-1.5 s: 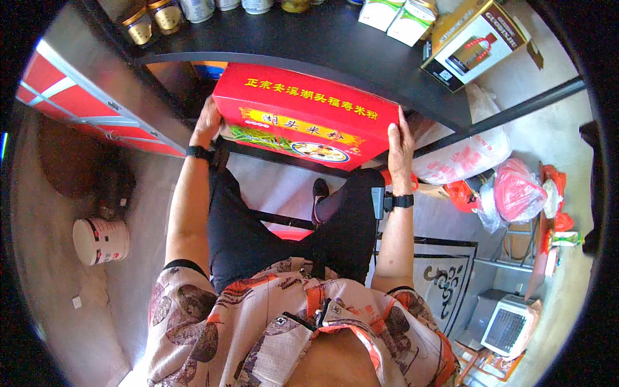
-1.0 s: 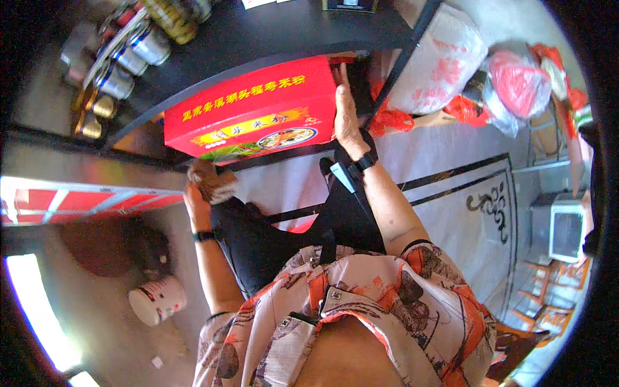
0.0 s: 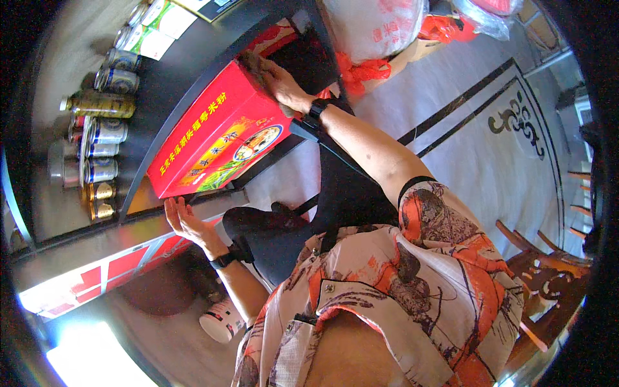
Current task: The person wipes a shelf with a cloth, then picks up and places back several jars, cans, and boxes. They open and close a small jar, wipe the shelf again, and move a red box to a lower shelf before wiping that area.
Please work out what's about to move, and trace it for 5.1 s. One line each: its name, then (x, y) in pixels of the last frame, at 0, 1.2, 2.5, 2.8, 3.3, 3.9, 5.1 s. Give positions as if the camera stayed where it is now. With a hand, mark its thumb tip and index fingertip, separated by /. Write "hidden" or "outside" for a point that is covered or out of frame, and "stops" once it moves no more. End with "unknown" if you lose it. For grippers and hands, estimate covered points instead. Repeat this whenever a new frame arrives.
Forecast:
red rice noodle box: (221, 134) (250, 96) (261, 81) stops
gray-brown cleaning cloth: (259, 74) (317, 79) (287, 180) (289, 181) (289, 183) stops
left hand: (180, 202)/(169, 198) (197, 146)/(203, 132) (221, 307)/(225, 305) (247, 318)/(252, 315) (268, 300)/(272, 297) (270, 297)/(272, 296) (278, 292)/(277, 288)
right hand: (260, 74)/(253, 66) (322, 63)/(327, 54) (287, 167)/(276, 165) (288, 170)/(280, 173) (287, 174)/(279, 176) stops

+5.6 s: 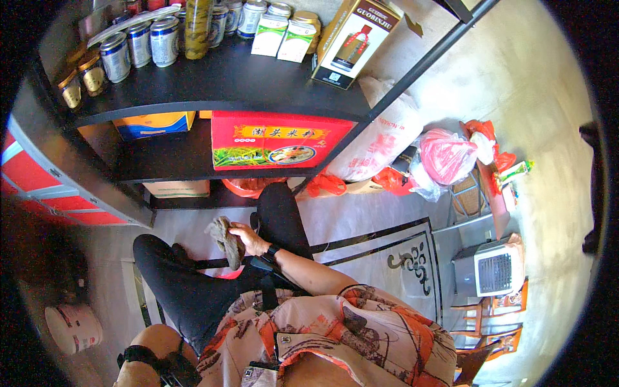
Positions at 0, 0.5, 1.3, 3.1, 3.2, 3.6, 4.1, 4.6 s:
gray-brown cleaning cloth: (224, 239) (197, 244) (157, 242) (143, 151) (142, 149) (134, 154) (132, 169) (100, 141)
left hand: (207, 332)/(197, 327) (154, 288)/(155, 291) (165, 257)/(141, 239) (132, 302)/(131, 297) (132, 303)/(132, 298) (132, 300)/(132, 295) stops
right hand: (229, 229)/(219, 228) (199, 232)/(189, 230) (155, 254)/(150, 238) (149, 166)/(143, 157) (144, 165)/(137, 157) (138, 169)/(129, 164) (143, 179)/(129, 176) (100, 152)/(99, 140)

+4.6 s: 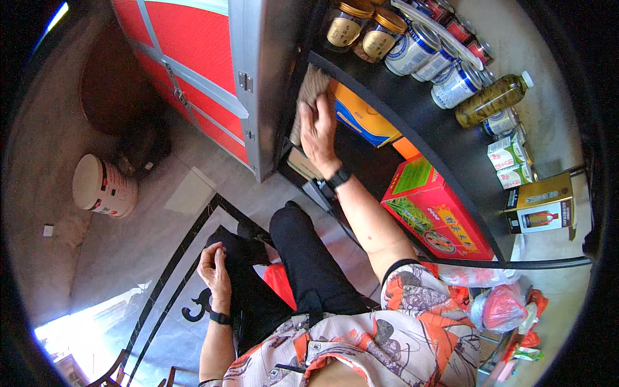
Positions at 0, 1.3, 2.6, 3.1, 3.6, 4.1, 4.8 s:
gray-brown cleaning cloth: (311, 95) (279, 170) (408, 257) (401, 240) (378, 230) (411, 252) (566, 250)
left hand: (220, 248)/(221, 245) (214, 250)/(215, 245) (213, 235)/(214, 227) (209, 232)/(210, 224) stops
right hand: (305, 106)/(310, 92) (286, 172)/(284, 164) (413, 261)/(418, 252) (410, 244)/(410, 242) (390, 237)/(391, 229) (419, 251)/(421, 250) (570, 250)/(573, 255)

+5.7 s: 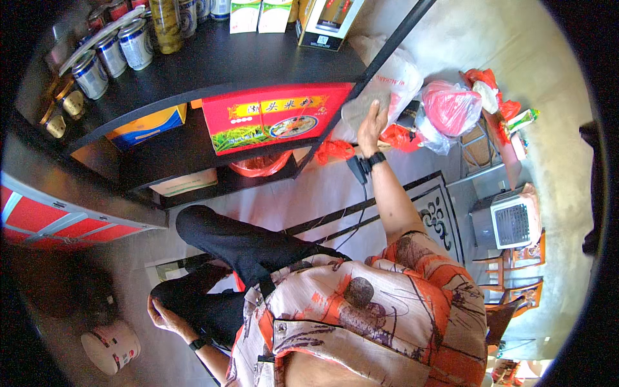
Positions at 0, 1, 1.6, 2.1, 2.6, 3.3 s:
gray-brown cleaning cloth: (362, 111) (328, 130) (292, 209) (210, 245) (176, 299) (205, 240)
left hand: (154, 301)/(151, 295) (152, 298)/(149, 294) (150, 304)/(145, 300) (225, 267)/(193, 237) (149, 312)/(149, 298) (189, 227)/(199, 222)
right hand: (370, 100)/(376, 95) (329, 124)/(343, 122) (285, 191)/(284, 188) (233, 242)/(212, 226) (235, 252)/(216, 238) (285, 208)/(279, 201)

